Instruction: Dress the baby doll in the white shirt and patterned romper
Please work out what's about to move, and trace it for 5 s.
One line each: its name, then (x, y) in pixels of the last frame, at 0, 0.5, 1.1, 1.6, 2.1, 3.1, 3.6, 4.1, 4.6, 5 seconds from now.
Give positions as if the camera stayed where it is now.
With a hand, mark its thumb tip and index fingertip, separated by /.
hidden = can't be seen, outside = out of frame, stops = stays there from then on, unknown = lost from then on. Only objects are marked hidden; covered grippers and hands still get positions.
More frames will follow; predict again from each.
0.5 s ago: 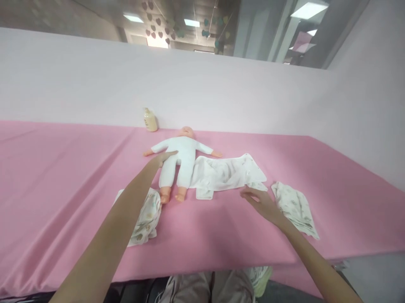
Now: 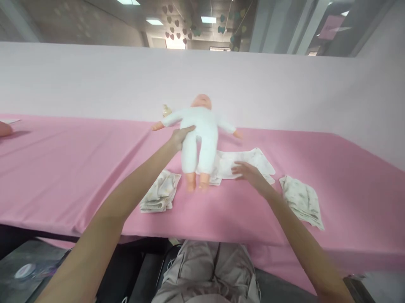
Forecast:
baby doll: (201, 131) (243, 157) (245, 165) (245, 168) (244, 166) (244, 168) (243, 169) (246, 170) (246, 170) (242, 172)
white baby shirt: (237, 164) (237, 164) (237, 164) (213, 169) (214, 169) (213, 165) (216, 166) stops
left hand: (196, 127)/(193, 127) (238, 156)/(234, 155) (240, 165)/(230, 174) (212, 145)/(208, 149) (217, 152)/(210, 148) (210, 143)/(213, 132) (224, 145)/(227, 137) (216, 151)/(212, 147) (221, 144)/(220, 150) (226, 142)/(225, 148)
right hand: (237, 165)/(233, 162) (250, 161)/(250, 156) (253, 165)/(254, 159) (218, 157)/(213, 152) (219, 145)/(222, 142) (218, 150)/(220, 151) (216, 160)/(217, 153) (229, 158)/(236, 148) (250, 163)/(254, 165) (249, 165)/(250, 165)

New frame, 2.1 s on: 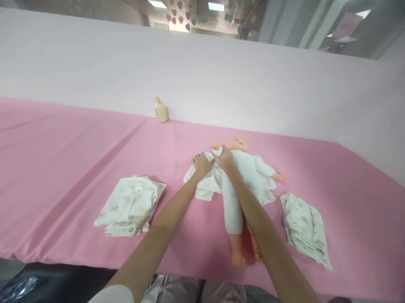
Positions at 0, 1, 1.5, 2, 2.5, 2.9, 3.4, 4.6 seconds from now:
baby doll: (242, 178) (242, 181) (241, 181) (245, 185) (245, 185) (240, 188) (230, 190) (227, 198)
white baby shirt: (208, 178) (206, 177) (210, 179) (212, 177) (212, 176) (211, 177) (208, 172) (217, 168)
left hand: (212, 159)/(205, 154) (205, 151)/(209, 138) (220, 155)/(225, 145) (211, 161)/(207, 155) (218, 154)/(215, 160) (223, 152)/(222, 157) (226, 149)/(226, 155) (253, 178)/(258, 170)
right hand: (215, 153)/(219, 150) (214, 159)/(215, 159) (210, 170)/(212, 161) (226, 169)/(235, 158) (250, 179)/(254, 179) (249, 183)/(250, 180) (237, 186)/(238, 183) (245, 184)/(237, 184)

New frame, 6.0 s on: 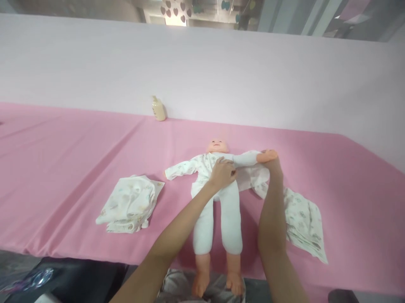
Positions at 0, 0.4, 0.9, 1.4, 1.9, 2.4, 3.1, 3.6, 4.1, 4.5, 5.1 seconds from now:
white baby shirt: (208, 167) (215, 166) (218, 166) (219, 180) (228, 171) (225, 177) (221, 185) (219, 191) (244, 202) (246, 200) (246, 200)
left hand: (237, 171)/(235, 176) (255, 163)/(260, 155) (251, 165)/(255, 161) (240, 151)/(239, 149) (218, 155)/(222, 148) (214, 168)/(217, 165) (207, 193)/(204, 192) (192, 184)/(196, 184) (192, 185)/(194, 180) (207, 190)/(200, 178) (208, 188)/(203, 174)
right hand: (263, 158)/(265, 158) (271, 154)/(268, 152) (268, 154)/(263, 150) (230, 175)/(221, 172) (223, 182)/(211, 183) (205, 190)/(198, 182) (244, 188)/(241, 185) (226, 198)/(232, 184) (274, 200)/(276, 193) (232, 200)/(235, 190) (231, 190)/(235, 181)

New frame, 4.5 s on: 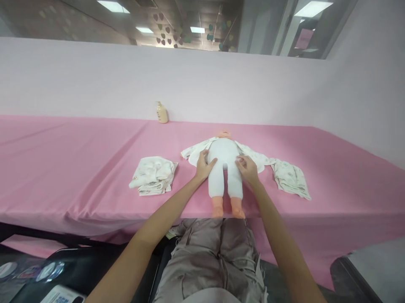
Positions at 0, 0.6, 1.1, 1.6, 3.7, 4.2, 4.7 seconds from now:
baby doll: (225, 163) (223, 158) (223, 157) (223, 157) (228, 154) stops
patterned romper pants: (290, 178) (290, 178) (290, 178) (290, 178) (236, 232) (233, 222) (226, 196)
right hand: (234, 163)/(235, 158) (232, 160)/(235, 153) (232, 158)/(234, 155) (232, 159)/(233, 156) (225, 293)/(211, 233) (274, 226)/(266, 215) (281, 125)/(278, 121)

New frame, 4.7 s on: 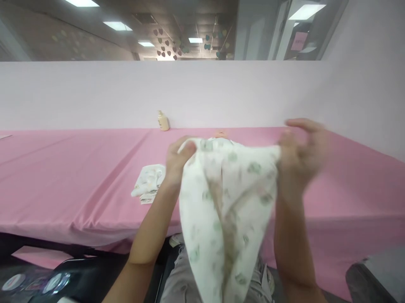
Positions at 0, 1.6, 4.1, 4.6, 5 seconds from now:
baby doll: (220, 136) (220, 136) (216, 158) stops
patterned romper pants: (227, 202) (220, 196) (229, 191) stops
left hand: (201, 137)/(205, 142) (213, 157)/(216, 157) (216, 164)/(221, 157) (217, 161)/(220, 157) (216, 162)/(218, 163)
right hand: (273, 130)/(270, 127) (212, 167)/(213, 159) (222, 159)/(220, 158) (223, 165)/(222, 162) unknown

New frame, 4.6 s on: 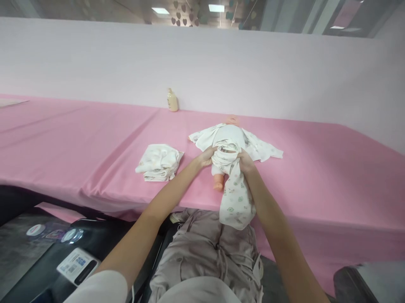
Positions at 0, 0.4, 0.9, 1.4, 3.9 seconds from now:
left hand: (224, 148)/(229, 144) (224, 149)/(226, 150) (224, 153)/(228, 144) (217, 150)/(217, 151) (214, 146)/(218, 147)

